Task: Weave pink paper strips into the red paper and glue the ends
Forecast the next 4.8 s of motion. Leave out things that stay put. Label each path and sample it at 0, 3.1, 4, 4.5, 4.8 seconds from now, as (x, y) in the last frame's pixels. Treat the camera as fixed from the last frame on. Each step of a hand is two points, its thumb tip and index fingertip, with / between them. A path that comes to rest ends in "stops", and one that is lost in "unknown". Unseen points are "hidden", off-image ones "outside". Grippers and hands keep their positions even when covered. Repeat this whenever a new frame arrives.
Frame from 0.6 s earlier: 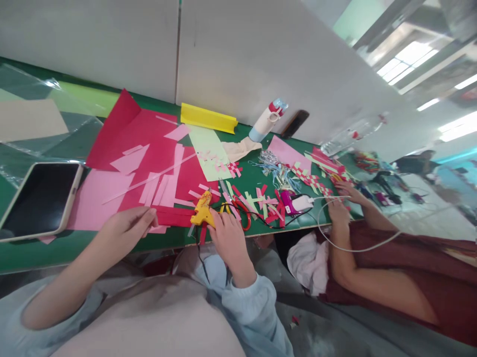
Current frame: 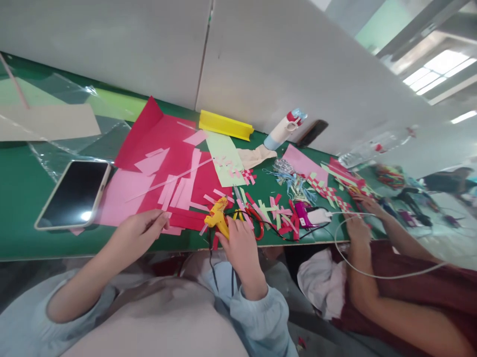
yellow hot glue gun: (218, 215) (219, 216) (224, 216) (224, 220) (233, 219)
left hand: (169, 216)/(163, 231) (116, 238)/(127, 231) (147, 230)/(154, 225) (174, 227)/(173, 221) (173, 225)/(173, 221)
right hand: (218, 232)/(226, 218) (226, 229)/(228, 218) (230, 231)/(231, 218) (227, 236)/(226, 225) (235, 237)/(234, 225)

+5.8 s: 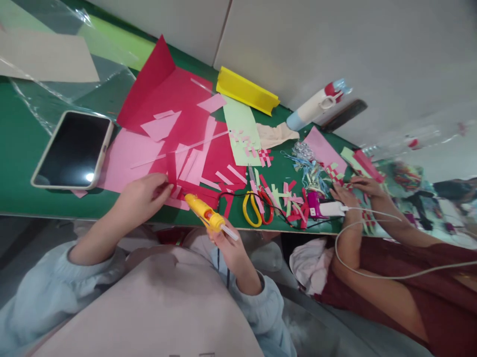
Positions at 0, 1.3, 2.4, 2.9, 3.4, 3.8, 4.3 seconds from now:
yellow hot glue gun: (206, 213) (199, 211) (197, 213) (196, 210) (201, 210) (202, 212) (228, 210)
woven red and pink paper strips: (183, 193) (173, 191) (174, 192) (173, 192) (173, 192) stops
right hand: (212, 227)/(206, 224) (205, 223)/(199, 228) (203, 223)/(200, 229) (202, 222)/(198, 227) (207, 222)/(202, 225) (209, 221)/(204, 227) (238, 219)/(217, 223)

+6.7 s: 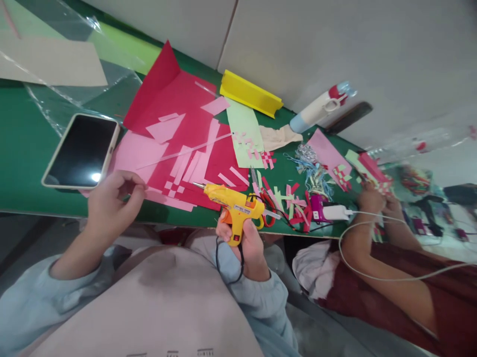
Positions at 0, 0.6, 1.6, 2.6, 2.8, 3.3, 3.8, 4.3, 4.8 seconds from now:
yellow hot glue gun: (236, 205) (232, 195) (215, 187) (213, 187) (213, 187) (212, 187) (214, 187) (238, 186) (269, 185)
right hand: (249, 217)/(223, 218) (241, 206)/(222, 207) (216, 199)/(205, 193) (214, 200)/(205, 193) (215, 200)/(205, 193) (214, 200)/(205, 195) (216, 201)/(206, 197) (239, 199)/(225, 209) (270, 197)/(251, 201)

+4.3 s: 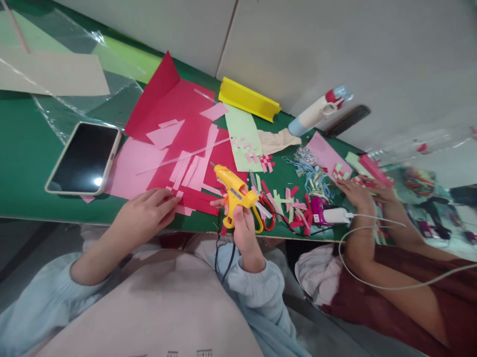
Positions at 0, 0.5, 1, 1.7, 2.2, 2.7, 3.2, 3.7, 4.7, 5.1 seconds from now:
yellow hot glue gun: (236, 190) (267, 189) (296, 201) (237, 186) (235, 184) (232, 176) (232, 174) (232, 175) (232, 175) (228, 170)
left hand: (173, 209)/(179, 200) (173, 206)/(176, 200) (175, 202)/(174, 199) (172, 202)/(172, 199) (174, 203)/(173, 199) (184, 199)/(174, 197) (179, 192)/(174, 185) (156, 192)/(161, 177) (141, 193)/(153, 175) (185, 194)/(181, 190)
right hand: (236, 204)/(223, 213) (267, 201)/(249, 205) (301, 211)/(294, 223) (241, 192)/(227, 186) (239, 189)/(224, 185) (240, 180)/(225, 190) (240, 179)/(226, 190) (239, 179)/(226, 192) (238, 179)/(226, 191) (235, 175)/(222, 182)

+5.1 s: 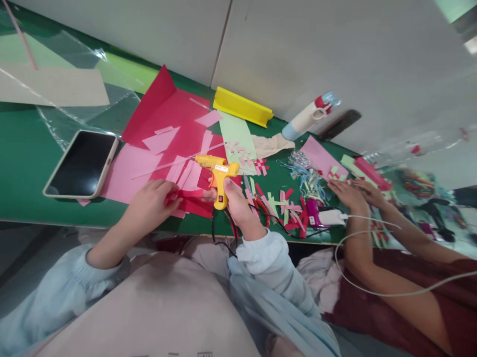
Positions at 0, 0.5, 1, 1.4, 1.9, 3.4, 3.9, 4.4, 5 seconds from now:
yellow hot glue gun: (219, 173) (212, 168) (228, 175) (230, 180) (209, 199) (201, 200) (201, 198) (200, 199) (222, 192)
left hand: (178, 197)/(176, 194) (178, 192)/(175, 194) (172, 188)/(169, 190) (172, 187)/(167, 191) stops
right hand: (225, 177)/(214, 185) (221, 171)/(207, 181) (237, 180)/(224, 195) (237, 184)/(222, 191) (214, 204)/(208, 212) (205, 203)/(202, 214) (204, 202)/(202, 213) (206, 202)/(201, 213) (232, 194)/(213, 206)

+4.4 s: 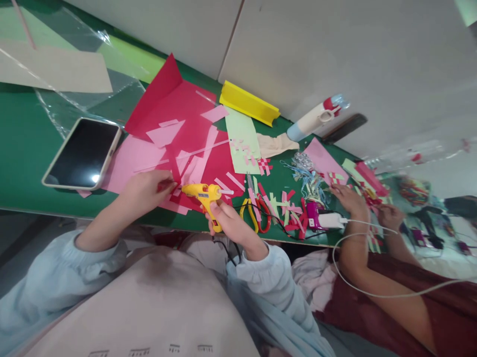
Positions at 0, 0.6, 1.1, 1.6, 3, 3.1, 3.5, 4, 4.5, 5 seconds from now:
yellow hot glue gun: (204, 196) (228, 191) (242, 186) (244, 186) (247, 193) (247, 193) (246, 195) (244, 202) (238, 203) (237, 203)
left hand: (175, 186)/(170, 190) (175, 186)/(169, 190) (171, 188)/(175, 187) (171, 191)/(179, 191) (165, 191)/(174, 187) (166, 192)/(175, 188) (165, 192)/(173, 191) (159, 187)/(166, 181) (164, 201)/(162, 187) unknown
right hand: (211, 200)/(205, 211) (239, 193)/(218, 205) (255, 190)/(228, 198) (258, 191)/(231, 199) (260, 197)/(241, 209) (259, 197)/(240, 208) (257, 200)/(236, 207) (251, 210)/(233, 212) (244, 211)/(229, 217) (245, 210)/(227, 211)

